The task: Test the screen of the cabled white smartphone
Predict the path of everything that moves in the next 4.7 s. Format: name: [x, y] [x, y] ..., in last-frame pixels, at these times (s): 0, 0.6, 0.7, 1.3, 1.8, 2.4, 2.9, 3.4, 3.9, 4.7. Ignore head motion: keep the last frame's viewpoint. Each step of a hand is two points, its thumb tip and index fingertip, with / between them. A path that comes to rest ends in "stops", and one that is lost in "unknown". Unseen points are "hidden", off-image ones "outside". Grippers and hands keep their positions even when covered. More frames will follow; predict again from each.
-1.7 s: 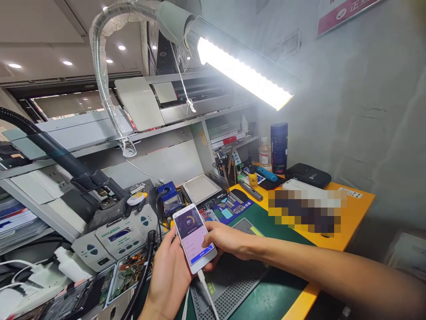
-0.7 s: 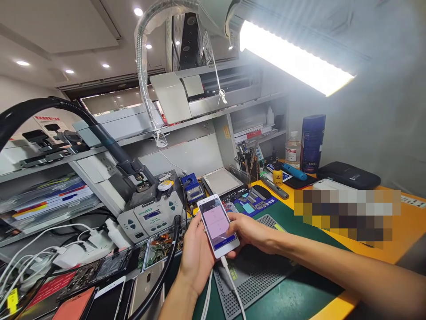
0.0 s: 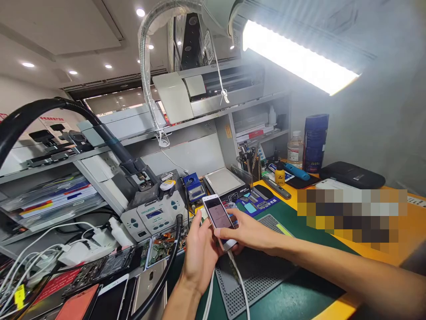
white smartphone with attached cable: [220, 222] [232, 216] [232, 216] [234, 221] [220, 228] stops
left hand: [205, 211]/[226, 208] [194, 209]/[218, 213] [196, 209]/[218, 214] [204, 209]/[227, 211] [200, 208]/[227, 209] [203, 209]/[229, 210] [211, 212]/[228, 212] [209, 211]/[233, 220] [205, 211]/[235, 218] [205, 211]/[233, 213]
right hand: [216, 233]/[218, 220] [223, 206]/[217, 219] [223, 206]/[217, 220] [228, 200]/[223, 227] [228, 223]/[224, 219] [228, 215]/[227, 218] [228, 221]/[220, 215] [236, 235]/[216, 218] [238, 244]/[213, 217] [239, 241]/[216, 220]

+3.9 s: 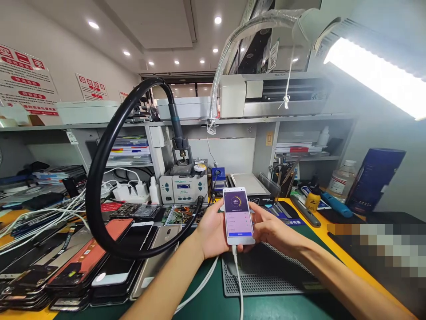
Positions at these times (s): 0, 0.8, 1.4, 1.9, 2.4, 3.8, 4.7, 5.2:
white smartphone with attached cable: [238, 216] [239, 216] [240, 219] [240, 219] [241, 219] [248, 224] [245, 222] [244, 222]
left hand: [230, 198]/[255, 215] [229, 198]/[255, 211] [234, 203]/[254, 214] [233, 203]/[252, 216] [234, 203]/[253, 214] [239, 205]/[259, 223] [237, 204]/[258, 221] [235, 203]/[256, 218]
right hand: [254, 236]/[234, 206] [254, 235]/[236, 210] [244, 227]/[236, 211] [248, 225]/[235, 209] [243, 216]/[233, 208] [246, 202]/[237, 219] [235, 224]/[238, 223] [234, 220]/[237, 222]

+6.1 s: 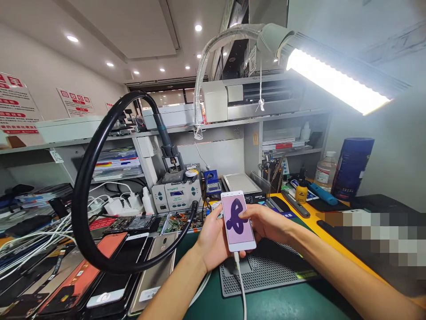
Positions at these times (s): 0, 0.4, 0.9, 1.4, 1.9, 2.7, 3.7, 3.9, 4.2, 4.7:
white smartphone with attached cable: [238, 221] [241, 223] [242, 223] [239, 222] [241, 224] [246, 228] [233, 217] [232, 216] [231, 215] [228, 213]
left hand: [227, 204]/[248, 217] [230, 205]/[253, 216] [230, 205]/[251, 222] [229, 203]/[250, 219] [232, 204]/[255, 219] [234, 208]/[253, 227] [221, 202]/[244, 212] [220, 200]/[243, 210] [219, 200]/[241, 210] [218, 198]/[240, 206]
right hand: [240, 218]/[233, 217] [230, 215]/[230, 221] [229, 205]/[231, 219] [240, 207]/[238, 214] [243, 202]/[240, 211] [233, 200]/[236, 205] [226, 231]/[230, 216] [226, 235]/[229, 217] [226, 230]/[230, 214] [237, 222]/[237, 207]

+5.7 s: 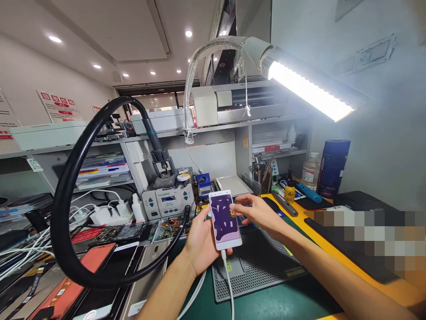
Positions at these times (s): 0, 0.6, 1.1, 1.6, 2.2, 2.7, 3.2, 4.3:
white smartphone with attached cable: [225, 220] [227, 221] [228, 222] [224, 218] [219, 216] stops
left hand: [215, 203]/[235, 213] [218, 206]/[236, 214] [220, 207]/[235, 218] [213, 205]/[231, 213] [207, 202]/[228, 208] stops
right hand: [230, 204]/[234, 201] [225, 207]/[231, 202] [215, 217]/[218, 212] [219, 228]/[225, 213] [218, 239]/[222, 217] [229, 230]/[230, 213] [230, 230]/[231, 213] [225, 227]/[229, 211]

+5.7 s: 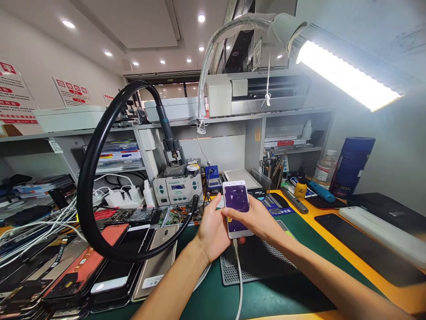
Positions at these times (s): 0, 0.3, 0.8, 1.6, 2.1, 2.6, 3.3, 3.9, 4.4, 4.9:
white smartphone with attached cable: [238, 209] [242, 212] [246, 215] [243, 214] [240, 212] [237, 210] [227, 203] [228, 203] [230, 204] [235, 206]
left hand: [224, 195]/[248, 205] [225, 195]/[253, 208] [229, 196]/[256, 214] [225, 193]/[252, 213] [222, 193]/[250, 210] [220, 191]/[249, 205] [211, 187]/[238, 196] [211, 188]/[238, 195] [213, 188]/[240, 196] [216, 191]/[243, 201]
right hand: [225, 210]/[230, 205] [229, 202]/[234, 200] [232, 191]/[237, 197] [238, 188]/[242, 196] [247, 185]/[246, 195] [243, 193]/[245, 201] [239, 216]/[240, 212] [234, 217]/[237, 206] [224, 229]/[225, 210] [223, 214]/[229, 210]

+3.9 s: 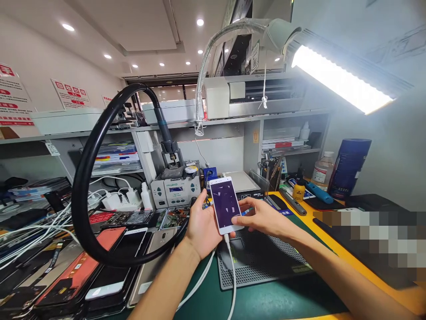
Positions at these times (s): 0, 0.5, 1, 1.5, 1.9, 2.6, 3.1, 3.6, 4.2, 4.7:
right hand: [232, 220]/[235, 209] [221, 232]/[223, 213] [221, 217]/[227, 212] [224, 210]/[229, 208] [229, 209]/[233, 205] [232, 228]/[233, 216] [233, 214]/[236, 208] [236, 201]/[238, 201] [235, 226]/[235, 217] [235, 224]/[235, 218]

